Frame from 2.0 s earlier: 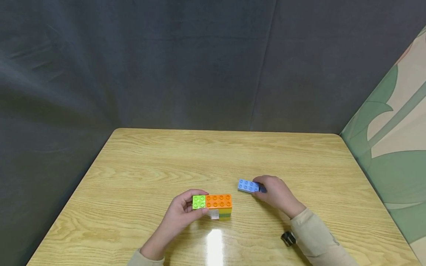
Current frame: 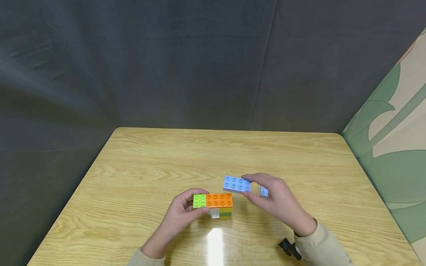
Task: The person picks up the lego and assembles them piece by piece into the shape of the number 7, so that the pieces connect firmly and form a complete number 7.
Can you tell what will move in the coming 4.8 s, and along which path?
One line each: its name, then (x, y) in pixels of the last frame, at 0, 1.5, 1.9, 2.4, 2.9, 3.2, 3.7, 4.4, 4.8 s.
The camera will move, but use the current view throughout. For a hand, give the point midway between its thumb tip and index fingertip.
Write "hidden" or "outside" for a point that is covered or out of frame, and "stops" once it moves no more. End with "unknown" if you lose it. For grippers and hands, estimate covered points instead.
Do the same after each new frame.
long light blue lego brick: (237, 185) (212, 196) (209, 196) stops
right hand: (247, 186) (222, 197) (218, 197) stops

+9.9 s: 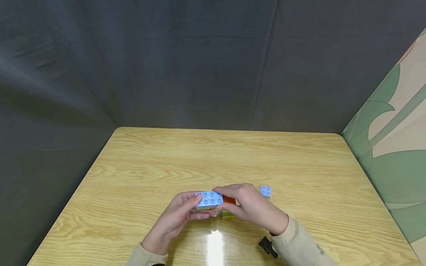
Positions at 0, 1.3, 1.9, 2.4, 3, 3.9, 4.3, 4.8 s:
right hand: (219, 202) (220, 199) (231, 196) (245, 191) (259, 190) (269, 189) stops

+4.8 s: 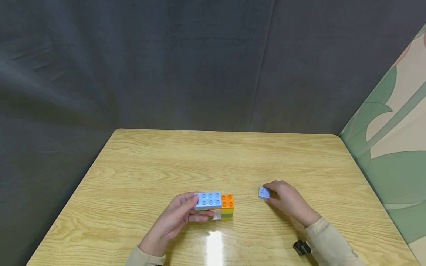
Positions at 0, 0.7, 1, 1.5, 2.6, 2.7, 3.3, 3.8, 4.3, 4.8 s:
small light blue square lego brick: (264, 193) (263, 193) (260, 193) (254, 193) (239, 196) (238, 197) (230, 199) stops
right hand: (269, 193) (268, 193) (266, 191) (259, 192) (243, 195) (241, 196) (234, 198) stops

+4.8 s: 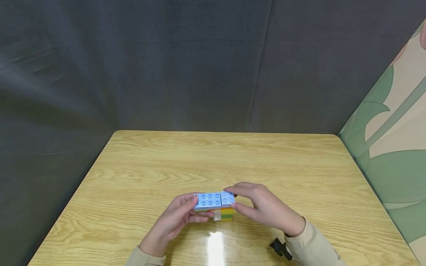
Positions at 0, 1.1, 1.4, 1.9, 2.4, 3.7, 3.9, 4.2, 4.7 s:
yellow, green and orange lego assembly: (225, 211) (225, 211) (225, 211) (225, 211) (225, 211) (227, 205) (228, 202) (228, 199) (229, 198)
long light blue lego brick: (208, 201) (207, 201) (208, 201) (208, 201) (208, 201) (211, 190) (212, 185) (212, 182) (214, 178)
small light blue square lego brick: (228, 199) (227, 200) (228, 200) (228, 200) (228, 200) (230, 190) (231, 187) (231, 183) (231, 178)
left hand: (210, 198) (210, 199) (210, 199) (210, 200) (210, 200) (204, 189) (203, 188) (206, 189) (208, 188)
right hand: (232, 199) (231, 201) (232, 201) (232, 201) (231, 201) (234, 189) (235, 186) (236, 181) (238, 178)

